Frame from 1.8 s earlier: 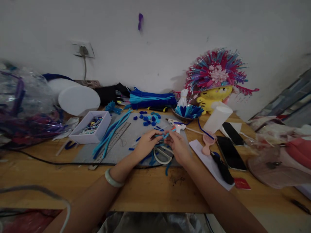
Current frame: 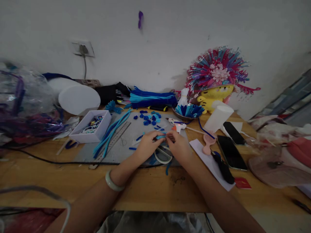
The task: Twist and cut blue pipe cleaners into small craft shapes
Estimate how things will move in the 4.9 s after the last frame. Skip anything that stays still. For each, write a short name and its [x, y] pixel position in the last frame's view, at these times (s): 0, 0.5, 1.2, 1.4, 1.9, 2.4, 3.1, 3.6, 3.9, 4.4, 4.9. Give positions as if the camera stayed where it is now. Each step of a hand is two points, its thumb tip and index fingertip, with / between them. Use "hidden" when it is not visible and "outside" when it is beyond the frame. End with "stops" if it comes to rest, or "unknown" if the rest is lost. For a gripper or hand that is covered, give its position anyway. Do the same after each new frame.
left hand: [163, 139]/[165, 136] [162, 137]/[160, 129] [159, 134]/[159, 134] [161, 135]/[162, 134] [163, 136]/[164, 139] [162, 136]/[160, 138] [159, 132]/[156, 135] [158, 129]/[155, 133] [162, 139]/[163, 133] [164, 140]/[162, 146] [165, 142]/[164, 140]
right hand: [166, 138]/[163, 136] [167, 137]/[168, 138] [164, 137]/[167, 139] [164, 139]/[166, 141] [163, 141]/[159, 136] [162, 142]/[160, 141] [160, 144]/[161, 145] [161, 145]/[161, 145] [168, 136]/[170, 138] [166, 140]/[166, 139] [167, 138]/[170, 141]

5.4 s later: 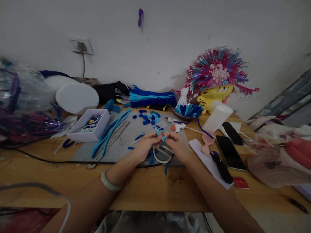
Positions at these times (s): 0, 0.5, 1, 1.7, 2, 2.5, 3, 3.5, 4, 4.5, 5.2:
light blue pipe cleaner: [164, 138] [162, 134] [163, 133] [163, 134] [163, 136] [161, 147] [163, 145] [162, 135] [161, 134] [162, 138] [161, 139]
left hand: [164, 138]/[163, 141] [161, 134]/[159, 138] [161, 133]/[161, 136] [163, 135]/[161, 139] [160, 135]/[161, 131] [161, 146]/[163, 145] [162, 145]/[162, 147] [160, 136]/[159, 139] [160, 134]/[161, 136] stops
right hand: [164, 141]/[164, 140] [165, 137]/[162, 136] [163, 138]/[163, 134] [165, 137]/[167, 139] [163, 139]/[166, 142] [162, 149]/[165, 149] [163, 142]/[167, 145] [162, 139]/[162, 141] [165, 139]/[161, 138] [162, 142]/[159, 135] [161, 140]/[159, 136]

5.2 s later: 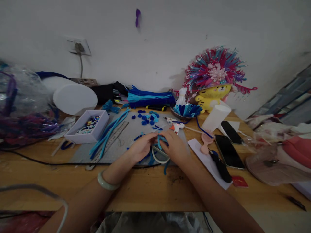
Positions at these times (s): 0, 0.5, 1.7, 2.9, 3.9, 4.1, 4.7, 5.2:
left hand: [158, 135]/[160, 136] [158, 135]/[159, 136] [158, 136]/[159, 136] [162, 145]/[161, 149] [164, 143]/[164, 145] [163, 141]/[165, 142] [161, 143]/[160, 142] [158, 138]/[155, 140]
right hand: [160, 140]/[158, 136] [161, 135]/[160, 137] [158, 143]/[160, 141] [164, 146]/[165, 147] [164, 135]/[167, 137] [168, 133]/[168, 137] [163, 141]/[162, 146] [160, 141]/[159, 144]

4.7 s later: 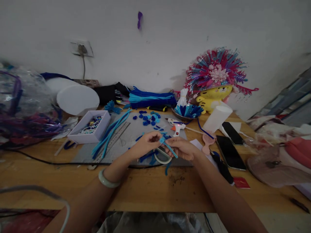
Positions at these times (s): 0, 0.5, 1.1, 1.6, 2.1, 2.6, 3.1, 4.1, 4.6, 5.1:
light blue pipe cleaner: [164, 142] [160, 139] [162, 141] [160, 137] [163, 136] [162, 136] [160, 136] [162, 137] [161, 143] [163, 141]
left hand: [162, 144]/[161, 143] [160, 139]/[157, 140] [161, 142]/[160, 141] [159, 140]/[156, 142] [161, 138]/[161, 139] [159, 138]/[162, 135] [159, 139]/[159, 140] [162, 138]/[161, 141] [163, 139]/[160, 142] [164, 140]/[162, 143]
right hand: [165, 142]/[164, 147] [162, 142]/[161, 144] [159, 146]/[162, 148] [161, 142]/[160, 144] [165, 139]/[162, 137] [163, 138]/[161, 138] [162, 137]/[162, 137] [163, 137]/[165, 142] [163, 138]/[166, 144] [165, 140]/[168, 143]

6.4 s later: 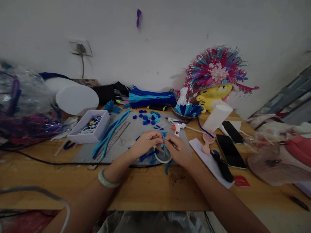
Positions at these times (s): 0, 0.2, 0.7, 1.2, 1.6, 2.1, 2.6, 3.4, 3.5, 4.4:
light blue pipe cleaner: [164, 140] [164, 139] [163, 137] [162, 136] [163, 136] [164, 139] [163, 133] stops
left hand: [163, 141]/[161, 142] [163, 137]/[161, 136] [163, 138]/[162, 143] [163, 139]/[162, 144] [164, 140]/[163, 143] [161, 144]/[161, 146] [165, 138]/[163, 143] [163, 136]/[162, 141] [164, 137]/[162, 142] [166, 138]/[164, 138]
right hand: [165, 140]/[166, 146] [165, 136]/[165, 140] [164, 137]/[165, 139] stops

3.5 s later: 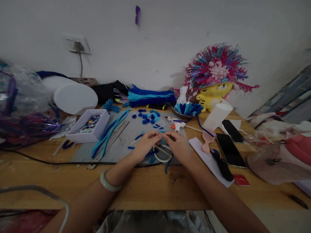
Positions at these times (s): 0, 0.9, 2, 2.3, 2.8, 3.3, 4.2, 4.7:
right hand: [164, 135]/[162, 137] [165, 134]/[164, 136] [163, 136]/[164, 140] [163, 137]/[165, 143] [164, 143]/[163, 146] [163, 139]/[165, 143] [165, 135]/[165, 138] [162, 136]/[163, 138]

